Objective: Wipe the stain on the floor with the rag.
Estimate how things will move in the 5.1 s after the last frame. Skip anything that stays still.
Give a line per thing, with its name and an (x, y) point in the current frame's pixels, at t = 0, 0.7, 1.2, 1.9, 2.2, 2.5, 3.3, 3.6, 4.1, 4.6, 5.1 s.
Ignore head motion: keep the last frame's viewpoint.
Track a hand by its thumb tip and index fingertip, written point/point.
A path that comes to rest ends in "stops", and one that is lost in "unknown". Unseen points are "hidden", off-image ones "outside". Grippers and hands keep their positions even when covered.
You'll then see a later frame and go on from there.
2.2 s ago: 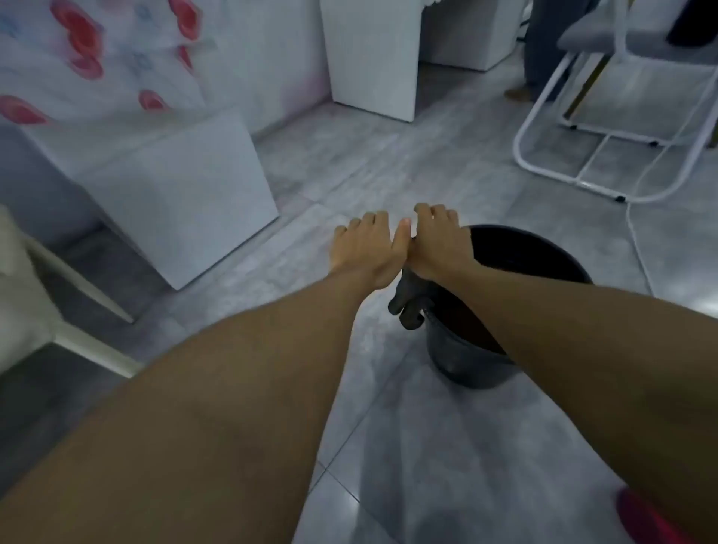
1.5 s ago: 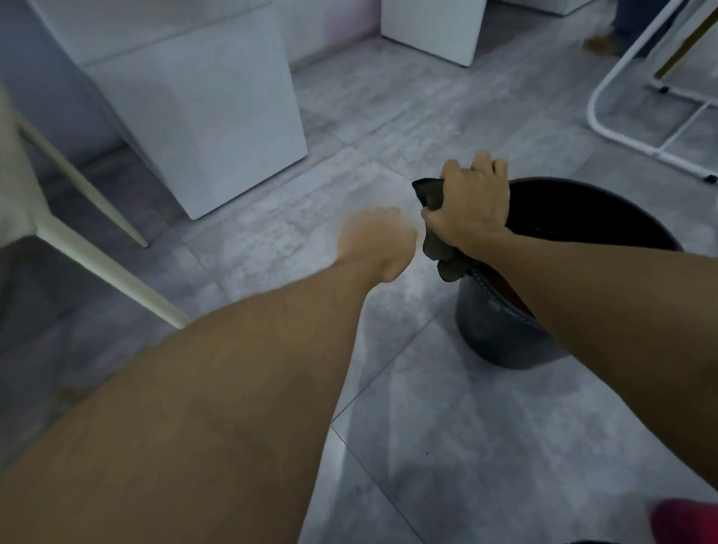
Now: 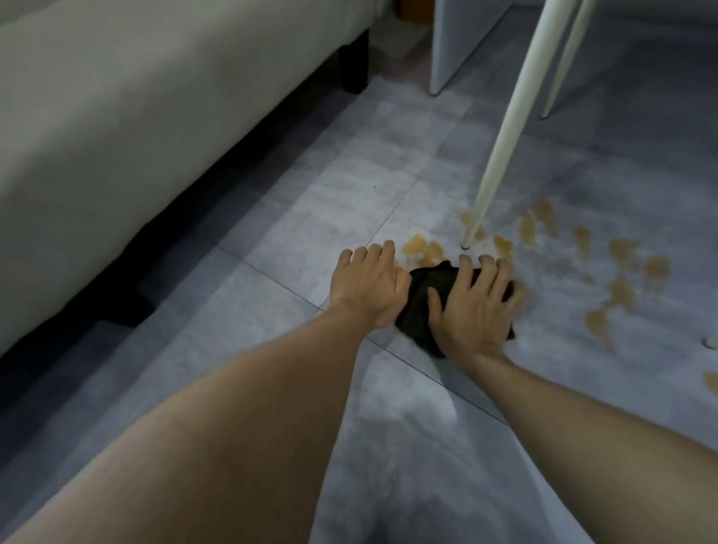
dark rag: (447, 305) (460, 298) (462, 290) (423, 303) (412, 281) (402, 251) (396, 239) (403, 240) (398, 197) (388, 192) (412, 248)
left hand: (398, 269)/(386, 255) (378, 272)/(354, 249) (372, 271)/(354, 248) (361, 257)/(353, 246) (356, 241)/(346, 225) (353, 241)/(345, 227) (344, 217)/(337, 196) (349, 194)/(339, 195) (348, 192)/(345, 173) (336, 192)/(336, 168) (354, 209)/(349, 195)
right hand: (434, 295)/(466, 265) (416, 296)/(434, 278) (417, 281)/(450, 271) (387, 312)/(414, 270) (375, 294)/(413, 254) (364, 260)/(400, 226) (364, 248)/(397, 217) (374, 254)/(405, 221) (370, 204)/(393, 180) (358, 192)/(381, 172) (387, 263)/(406, 229)

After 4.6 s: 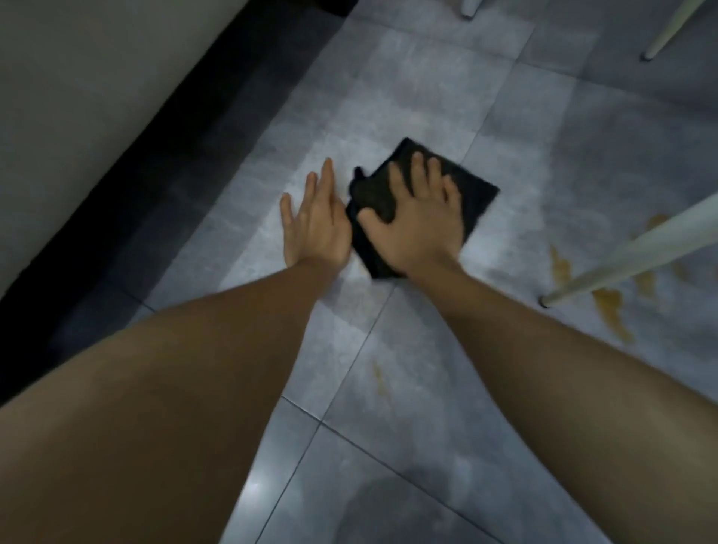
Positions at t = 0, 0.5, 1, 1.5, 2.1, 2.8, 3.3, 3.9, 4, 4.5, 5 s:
dark rag: (415, 209) (470, 323) (458, 331) (457, 404) (628, 425) (659, 324) (650, 250) (644, 294) (680, 332) outside outside
left hand: (326, 202)/(322, 160) (359, 236)/(347, 206) (346, 300)/(353, 255) (384, 346)/(355, 294) (506, 349)/(483, 298) (528, 291)/(511, 246) (528, 293)/(510, 247) (535, 295)/(525, 249) (530, 293)/(519, 249) (561, 339)/(552, 327) (670, 321)/(659, 278)
right hand: (364, 208)/(396, 166) (424, 340)/(448, 272) (403, 353)/(425, 281) (405, 427)/(423, 349) (567, 420)/(599, 350) (603, 314)/(640, 266) (587, 240)/(636, 201) (589, 285)/(621, 243) (625, 317)/(660, 279) (714, 406)/outside outside

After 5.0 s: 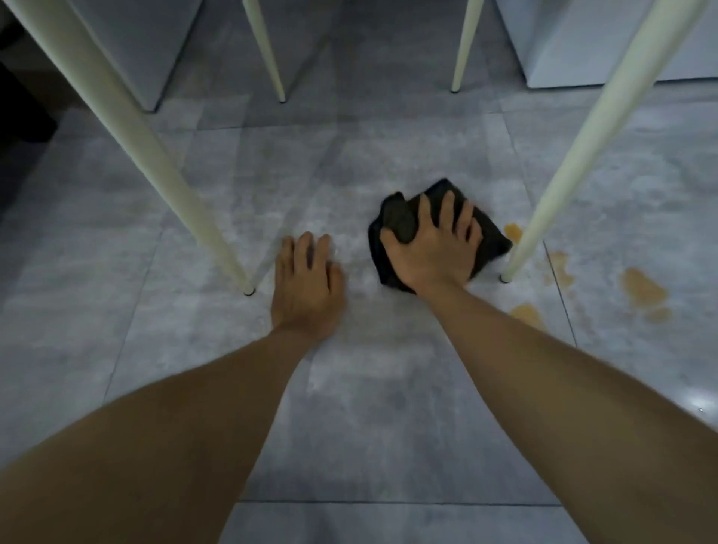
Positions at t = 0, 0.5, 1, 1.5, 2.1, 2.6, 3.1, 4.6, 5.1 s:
dark rag: (434, 236) (415, 225) (425, 320) (506, 376) (613, 303) (551, 240) (604, 278) outside outside
left hand: (330, 264)/(321, 238) (329, 263)/(320, 234) (325, 270)/(328, 237) (398, 306)/(391, 278) (484, 277)/(478, 242) (472, 272)/(461, 235) (479, 264)/(469, 229) (634, 321)/(628, 275) (613, 314)/(608, 273)
right hand: (383, 231)/(421, 200) (371, 226)/(396, 193) (385, 330)/(402, 282) (457, 374)/(479, 327) (559, 287)/(590, 257) (506, 225)/(531, 200) (555, 268)/(580, 236) outside (667, 315)/(700, 286)

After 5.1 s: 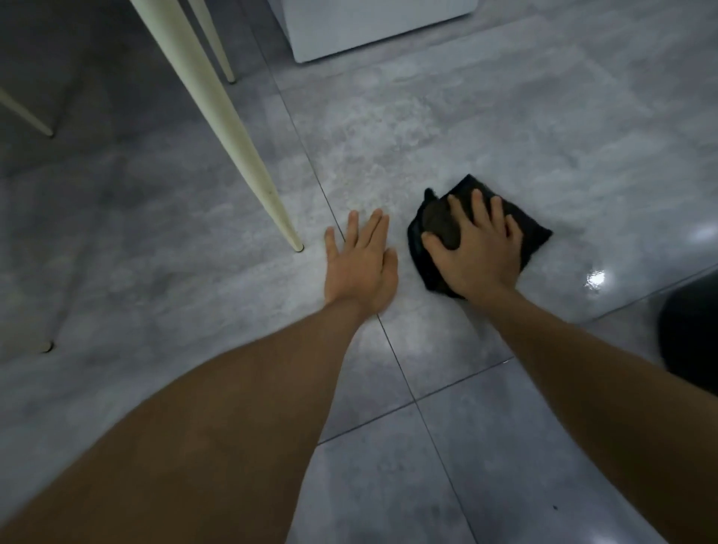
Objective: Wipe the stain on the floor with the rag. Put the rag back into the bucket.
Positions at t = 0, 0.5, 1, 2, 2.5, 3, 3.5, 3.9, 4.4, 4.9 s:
dark rag: (472, 237) (417, 289) (486, 330) (311, 390) (184, 437) (183, 406) (245, 376) (444, 240) outside outside
left hand: (388, 248)/(381, 214) (349, 299)/(334, 259) (373, 311)/(350, 269) (220, 345)/(197, 310) (75, 413)/(59, 381) (95, 408)/(62, 378) (211, 343)/(202, 315) (438, 262)/(438, 227) outside outside
right hand: (426, 236)/(451, 203) (372, 297)/(392, 254) (435, 336)/(460, 289) (271, 419)/(272, 358) (143, 498)/(138, 430) (124, 432)/(155, 364) (240, 332)/(266, 328) (421, 210)/(467, 229) outside outside

